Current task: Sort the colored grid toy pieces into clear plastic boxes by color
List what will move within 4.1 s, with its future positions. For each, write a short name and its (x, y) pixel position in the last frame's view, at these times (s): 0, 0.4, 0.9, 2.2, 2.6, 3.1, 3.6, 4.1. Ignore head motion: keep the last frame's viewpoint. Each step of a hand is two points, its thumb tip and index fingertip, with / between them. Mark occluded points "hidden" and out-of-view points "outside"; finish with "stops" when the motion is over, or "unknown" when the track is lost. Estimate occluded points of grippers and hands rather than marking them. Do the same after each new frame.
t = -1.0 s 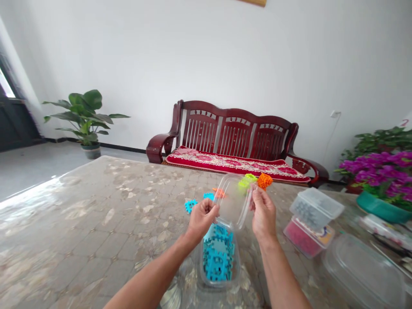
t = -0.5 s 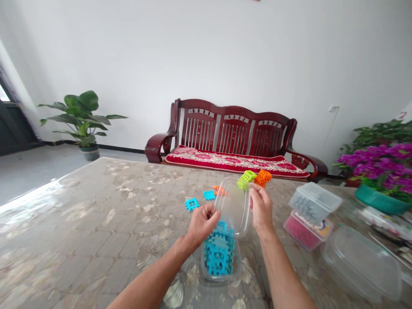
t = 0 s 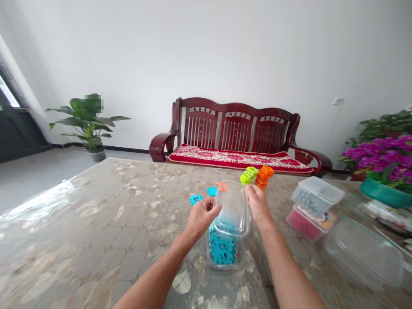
clear plastic lid: (232, 209) (228, 235) (226, 237) (220, 207) (226, 200) (227, 212) (230, 216) (229, 220)
clear box of blue pieces: (225, 245) (225, 245) (224, 243) (220, 212) (226, 205) (227, 217) (230, 221) (229, 224)
left hand: (220, 207)/(216, 214) (213, 216)/(214, 202) (213, 212)/(216, 204) (204, 211)/(203, 204) (213, 217)/(214, 207) (211, 202)/(211, 200) (221, 188)/(226, 196) (220, 194)/(220, 202)
right hand: (246, 185)/(243, 189) (235, 202)/(233, 206) (229, 205)/(226, 207) (241, 199)/(240, 197) (243, 196)/(242, 191) (237, 203)/(234, 192) (237, 197)/(231, 194) (233, 194)/(232, 201)

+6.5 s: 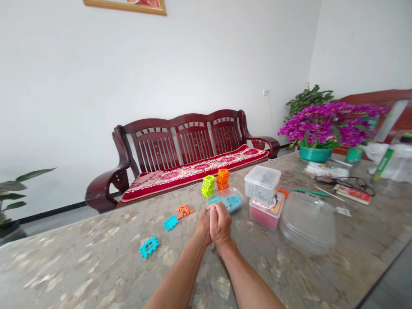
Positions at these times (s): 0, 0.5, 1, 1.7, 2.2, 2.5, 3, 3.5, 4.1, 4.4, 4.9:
clear plastic box: (307, 225) (307, 225) (307, 225) (307, 225) (307, 228) (306, 229) (283, 244) (183, 287) (186, 270) stops
clear plastic lid: (309, 217) (309, 217) (309, 217) (309, 217) (309, 220) (309, 221) (284, 237) (181, 283) (184, 266) stops
clear plastic lid: hidden hidden hidden hidden hidden hidden hidden (288, 264) (289, 254) (245, 258) (196, 244)

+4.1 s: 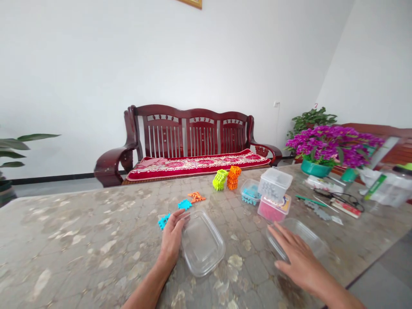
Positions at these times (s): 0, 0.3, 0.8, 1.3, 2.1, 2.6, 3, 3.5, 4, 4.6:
clear plastic box: (202, 245) (203, 245) (204, 246) (205, 248) (203, 250) (203, 249) (196, 277) (186, 275) (192, 237) (181, 221)
clear plastic lid: (202, 241) (204, 241) (205, 241) (207, 245) (206, 245) (206, 243) (209, 239) (233, 197) (246, 202) (245, 212)
clear plastic lid: (298, 240) (266, 237) (241, 216) stops
left hand: (185, 217)/(184, 211) (185, 217)/(185, 211) (184, 215)/(184, 211) (185, 215)/(187, 210) (176, 212)/(196, 214) (186, 216)/(195, 217) (188, 215)/(194, 230) (194, 232)/(201, 221) (175, 216)/(174, 206) (162, 216)/(158, 208)
right hand: (283, 260)/(269, 228) (250, 250)/(243, 222) (211, 203)/(206, 202) (201, 209)/(202, 216) (205, 205)/(204, 210) (206, 203)/(205, 209) (211, 198)/(209, 202) (251, 181)/(249, 183) (264, 185)/(264, 182) (197, 215)/(198, 196)

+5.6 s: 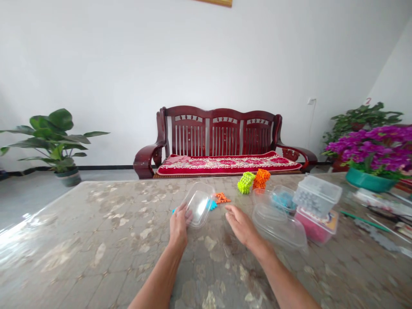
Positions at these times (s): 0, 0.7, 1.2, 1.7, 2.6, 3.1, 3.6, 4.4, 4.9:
clear plastic box: (197, 205) (196, 202) (205, 207) (215, 214) (218, 217) stops
stack of green grid pieces: (247, 179) (247, 179) (247, 179) (245, 177) (243, 177) (215, 199) (207, 215) (210, 212) (210, 211)
left hand: (187, 209)/(187, 203) (182, 206)/(183, 203) (193, 205)/(194, 203) (197, 206)/(201, 207) (200, 208)/(204, 210) (196, 207)/(202, 207) (196, 208)/(202, 207) (198, 207)/(204, 208) (200, 208)/(204, 208)
right hand: (228, 213)/(224, 206) (212, 204)/(215, 193) (247, 172)/(251, 164) (240, 178)/(246, 170) (242, 180)/(244, 173) (216, 206)/(209, 191) (210, 215)/(204, 200) (222, 209)/(213, 198) (224, 208)/(219, 207)

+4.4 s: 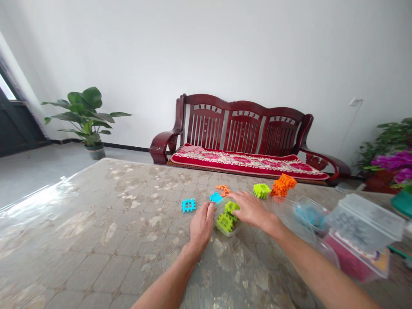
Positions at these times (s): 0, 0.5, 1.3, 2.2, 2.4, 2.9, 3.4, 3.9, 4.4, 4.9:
stack of green grid pieces: (261, 190) (261, 190) (257, 190) (257, 190) (257, 189) (235, 196) (225, 215) (227, 214) (231, 211) (231, 212)
right hand: (236, 212)/(227, 197) (238, 211)/(233, 208) (253, 185)/(258, 181) (257, 196)/(255, 184) (260, 195)/(255, 185) (238, 204)/(226, 189) (232, 221)/(215, 208) (232, 223)/(220, 207) (235, 221)/(227, 199) (236, 218)/(230, 197)

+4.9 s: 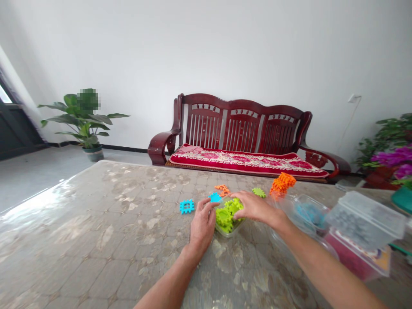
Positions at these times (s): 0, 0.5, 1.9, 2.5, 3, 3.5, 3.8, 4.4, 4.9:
single green grid piece: (259, 192) (259, 192) (259, 192) (258, 191) (257, 190) (254, 192) (250, 194) (248, 197) (248, 193)
right hand: (235, 218)/(229, 197) (235, 217)/(227, 193) (237, 204)/(233, 202) (250, 189)/(245, 180) (250, 202)/(248, 197) (254, 201)/(250, 190) (255, 203)/(249, 192) (255, 205)/(249, 198) (251, 200)/(249, 192)

